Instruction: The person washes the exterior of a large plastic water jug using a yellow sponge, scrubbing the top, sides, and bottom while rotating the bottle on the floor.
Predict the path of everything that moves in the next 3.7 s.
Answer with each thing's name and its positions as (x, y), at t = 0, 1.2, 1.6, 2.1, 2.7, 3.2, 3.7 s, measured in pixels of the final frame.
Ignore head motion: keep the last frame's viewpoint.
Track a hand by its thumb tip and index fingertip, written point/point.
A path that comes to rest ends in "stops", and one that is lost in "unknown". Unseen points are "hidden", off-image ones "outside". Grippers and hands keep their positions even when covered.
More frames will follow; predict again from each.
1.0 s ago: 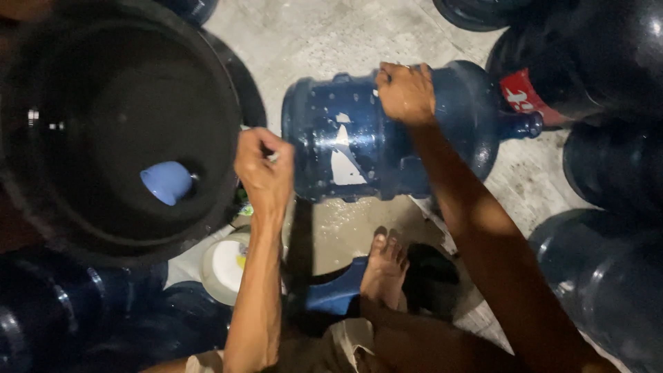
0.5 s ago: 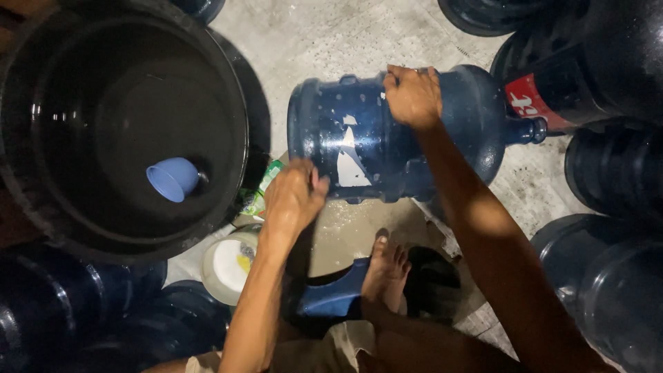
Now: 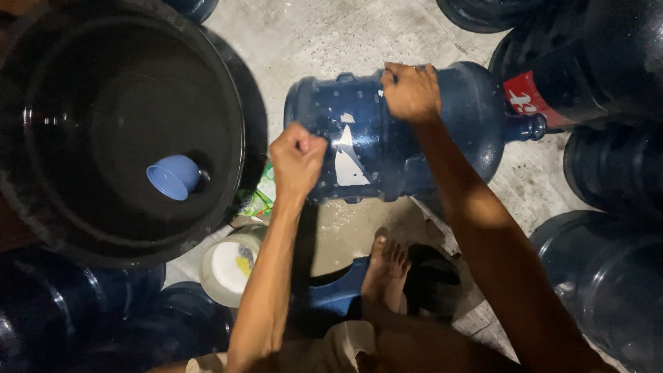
left hand: (316, 145)/(308, 151) (336, 158)/(340, 150) (334, 162)/(338, 159) (339, 158)/(339, 151) (329, 168)/(340, 152) (339, 157)/(339, 150) (339, 154)/(337, 160)

